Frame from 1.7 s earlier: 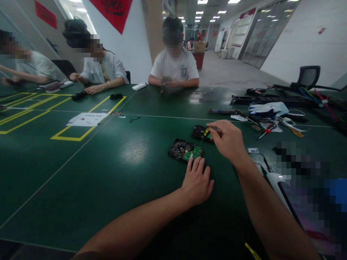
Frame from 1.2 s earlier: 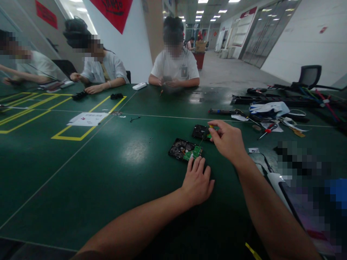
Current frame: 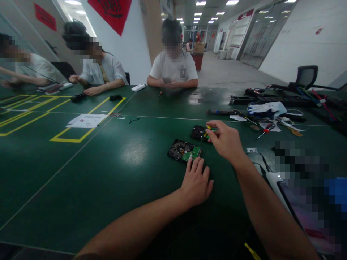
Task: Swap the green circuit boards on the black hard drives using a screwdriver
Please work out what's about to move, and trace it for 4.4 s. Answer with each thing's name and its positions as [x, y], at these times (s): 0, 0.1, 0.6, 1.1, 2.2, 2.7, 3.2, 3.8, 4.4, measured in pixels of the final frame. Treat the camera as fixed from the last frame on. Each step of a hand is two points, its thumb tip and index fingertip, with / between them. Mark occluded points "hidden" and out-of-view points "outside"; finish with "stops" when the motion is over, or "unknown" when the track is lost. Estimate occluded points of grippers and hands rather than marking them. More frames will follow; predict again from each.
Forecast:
left hand: [213, 181]/[208, 169] [213, 181]/[209, 169] [213, 181]/[209, 169] [200, 167]/[198, 154] stops

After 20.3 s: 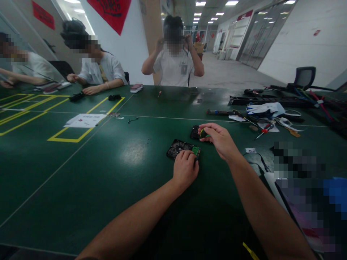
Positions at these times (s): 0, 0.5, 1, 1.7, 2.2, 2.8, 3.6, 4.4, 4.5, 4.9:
left hand: [196, 162]/[197, 159] [196, 162]/[197, 159] [196, 162]/[197, 159] [196, 161]/[197, 159] [199, 163]/[201, 161] [212, 176]/[203, 174] [207, 173]/[206, 160] [206, 173]/[204, 163] stops

